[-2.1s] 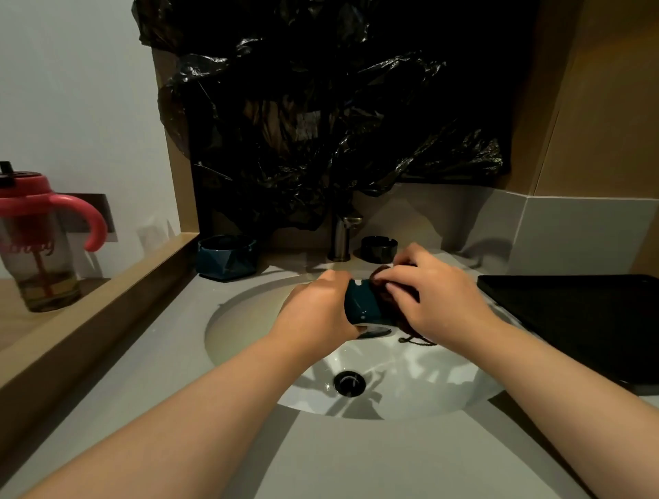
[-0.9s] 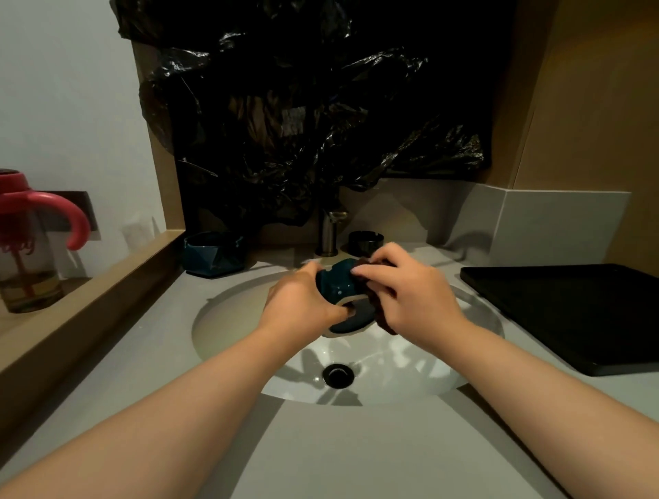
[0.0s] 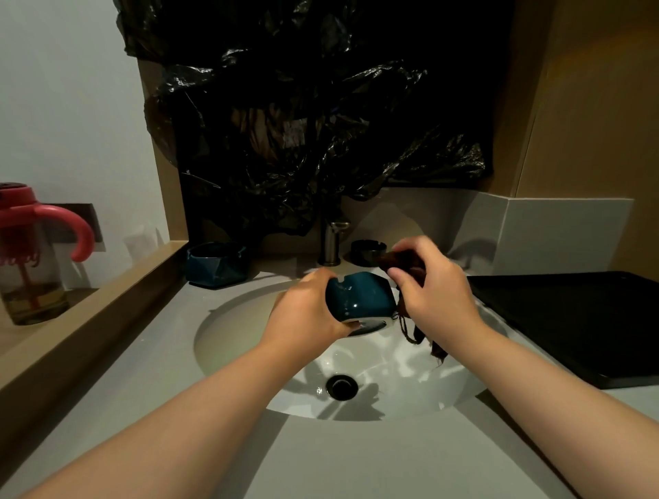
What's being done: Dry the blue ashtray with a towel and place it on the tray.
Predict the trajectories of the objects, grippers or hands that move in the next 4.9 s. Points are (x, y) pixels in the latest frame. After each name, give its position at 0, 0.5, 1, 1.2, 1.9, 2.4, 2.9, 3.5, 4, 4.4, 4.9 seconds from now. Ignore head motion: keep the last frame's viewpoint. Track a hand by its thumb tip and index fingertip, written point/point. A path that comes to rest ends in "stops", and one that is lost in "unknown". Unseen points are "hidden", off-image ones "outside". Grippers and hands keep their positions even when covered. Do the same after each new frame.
blue hexagonal ceramic ashtray: (360, 300) (350, 310) (353, 305) (344, 309) (360, 326) (362, 323) (353, 314) (361, 306) (363, 298) (363, 298) (355, 294)
dark brown towel: (413, 288) (364, 292) (393, 306) (365, 292) (370, 286) (396, 280) (431, 326) (436, 318) (424, 337) (419, 341) (471, 351)
left hand: (362, 316)/(342, 277) (359, 317)/(342, 282) (357, 316)/(334, 276) (361, 316)/(339, 287) (365, 318)/(346, 314) (364, 319)/(346, 310) (353, 308)/(338, 301) (359, 318)/(341, 288) (369, 322)/(346, 281) (369, 320)/(345, 281) (356, 312)/(331, 278)
right hand: (390, 267)/(386, 251) (354, 306)/(349, 298) (371, 287)/(364, 278) (354, 302)/(348, 297) (365, 303)/(356, 295) (383, 284)/(373, 281) (388, 293)/(378, 291) (406, 270)/(398, 258) (392, 261)/(379, 255) (394, 260)/(382, 258) (406, 332)/(402, 309)

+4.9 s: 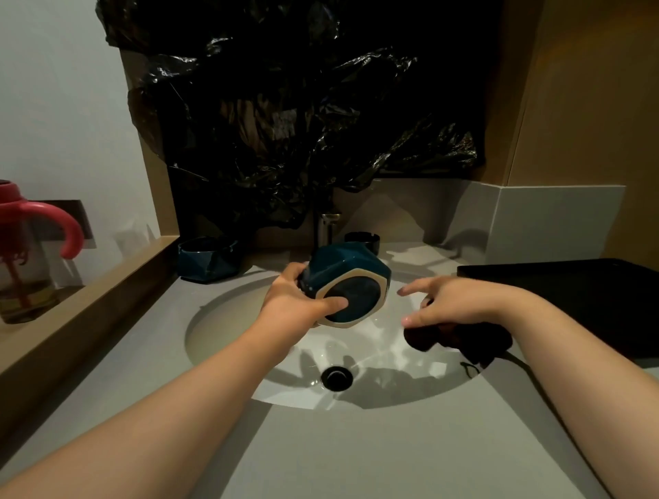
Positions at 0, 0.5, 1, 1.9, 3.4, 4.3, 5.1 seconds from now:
blue hexagonal ceramic ashtray: (346, 285) (354, 295) (361, 301) (353, 317) (351, 300) (355, 287) (365, 291)
dark brown towel: (461, 339) (437, 334) (428, 337) (368, 297) (414, 324) (403, 322) (450, 333)
left hand: (347, 303)/(322, 269) (346, 321)/(340, 276) (354, 323)/(352, 268) (356, 326)/(347, 290) (353, 313)/(337, 278) (358, 305)/(340, 264) (355, 315)/(343, 274)
right hand: (397, 321)/(394, 299) (372, 315)/(368, 280) (380, 316)/(370, 279) (353, 293)/(338, 286) (389, 265)/(366, 259) (388, 253)/(366, 247) (384, 308)/(375, 269)

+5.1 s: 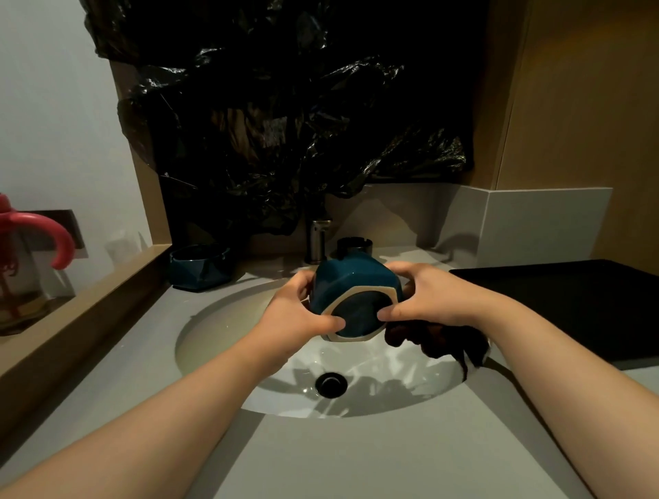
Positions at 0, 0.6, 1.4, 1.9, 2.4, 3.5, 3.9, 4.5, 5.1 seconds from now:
blue hexagonal ceramic ashtray: (355, 297) (354, 300) (341, 303) (346, 296) (345, 294) (364, 332) (365, 333) (363, 332) (349, 308)
dark brown towel: (440, 339) (423, 335) (393, 338) (399, 337) (393, 335) (395, 299) (425, 321) (435, 319) (426, 315)
left hand: (345, 322)/(333, 281) (348, 319)/(336, 268) (344, 316)/(331, 273) (345, 313)/(330, 269) (350, 312)/(331, 269) (353, 318)/(346, 326) (355, 319)/(347, 324) (352, 319)/(346, 325) (335, 297)/(331, 303)
right hand: (374, 314)/(365, 275) (366, 320)/(357, 270) (356, 266)/(344, 261) (378, 258)/(364, 260) (378, 254)/(365, 253) (370, 278)/(350, 265) (376, 282)/(365, 282) (385, 292)/(378, 293) (384, 277)/(378, 277)

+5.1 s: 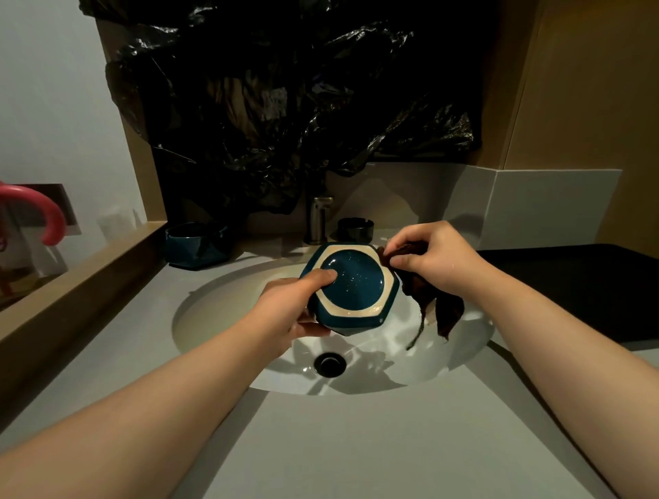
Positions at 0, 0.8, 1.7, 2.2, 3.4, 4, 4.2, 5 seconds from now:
blue hexagonal ceramic ashtray: (351, 287) (332, 275) (319, 271) (317, 277) (352, 281) (351, 305) (350, 297) (351, 285)
dark brown towel: (430, 294) (421, 303) (376, 269) (352, 284) (453, 312) (423, 308) (448, 276) (412, 303)
left hand: (337, 275)/(333, 282) (317, 264)/(312, 274) (309, 264)/(304, 275) (312, 270)/(311, 282) (346, 292)/(324, 248) (351, 314)/(344, 272) (346, 296)/(333, 273) (342, 278)/(336, 275)
right hand: (388, 256)/(382, 256) (374, 261)/(371, 255) (358, 270)/(355, 263) (342, 286)/(340, 281) (370, 284)/(371, 271) (360, 300)/(362, 263) (413, 216)/(416, 216) (370, 251)/(357, 237)

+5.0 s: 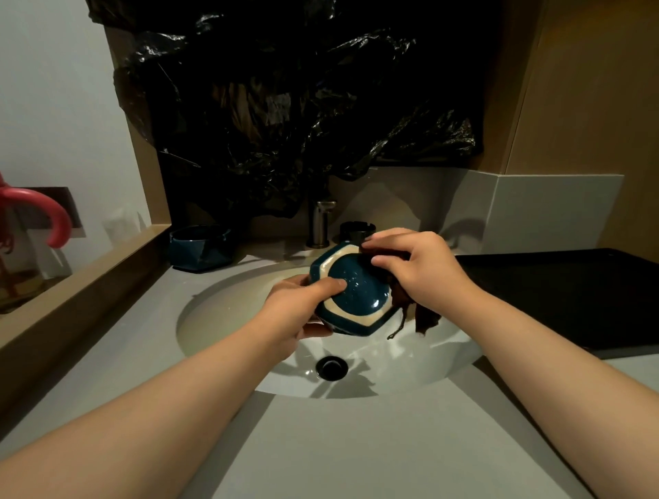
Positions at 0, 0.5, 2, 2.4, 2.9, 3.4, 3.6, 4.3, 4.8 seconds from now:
blue hexagonal ceramic ashtray: (353, 289) (337, 277) (359, 312) (361, 314) (351, 297) (337, 291) (341, 285) (335, 280) (340, 281)
dark brown towel: (414, 307) (416, 292) (371, 298) (380, 298) (415, 312) (404, 334) (398, 302) (370, 314) (407, 307)
left hand: (345, 282)/(338, 279) (325, 270)/(322, 275) (352, 305)/(345, 305) (353, 306)/(345, 307) (346, 288)/(336, 292) (335, 279)/(325, 286) (331, 269)/(323, 278) stops
right hand: (373, 255)/(360, 241) (391, 237)/(385, 227) (354, 285)/(344, 282) (359, 285)/(348, 273) (370, 285)/(364, 278) (358, 298)/(348, 295) (374, 259)/(368, 248) (349, 264)/(339, 268) (385, 268)/(368, 266)

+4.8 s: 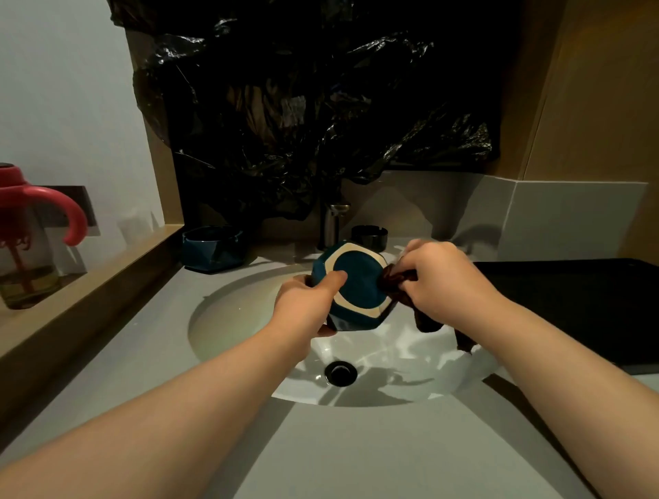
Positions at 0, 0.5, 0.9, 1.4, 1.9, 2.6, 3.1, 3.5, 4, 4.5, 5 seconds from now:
blue hexagonal ceramic ashtray: (353, 285) (357, 291) (360, 298) (360, 295) (348, 277) (368, 281) (361, 301) (333, 276) (330, 284) (353, 282) (380, 279)
dark brown towel: (422, 314) (393, 308) (394, 296) (394, 294) (447, 317) (447, 334) (447, 323) (363, 327) (364, 321) (429, 310) (449, 337)
left hand: (342, 271)/(334, 280) (348, 274)/(341, 283) (352, 282)/(344, 295) (351, 278)/(343, 288) (332, 263)/(324, 272) (353, 276)/(351, 276) (353, 282)/(349, 293) (334, 259)/(327, 281) (326, 265)/(323, 283) (340, 262)/(332, 271) (362, 302)/(368, 254)
right hand: (400, 273)/(382, 271) (386, 278)/(373, 274) (391, 275)/(377, 272) (391, 277)/(378, 269) (432, 268)/(413, 255) (385, 279)/(387, 290) (395, 262)/(399, 272) (342, 302)/(323, 295) (350, 291)/(336, 283) (417, 260)/(407, 247) (414, 234)/(388, 301)

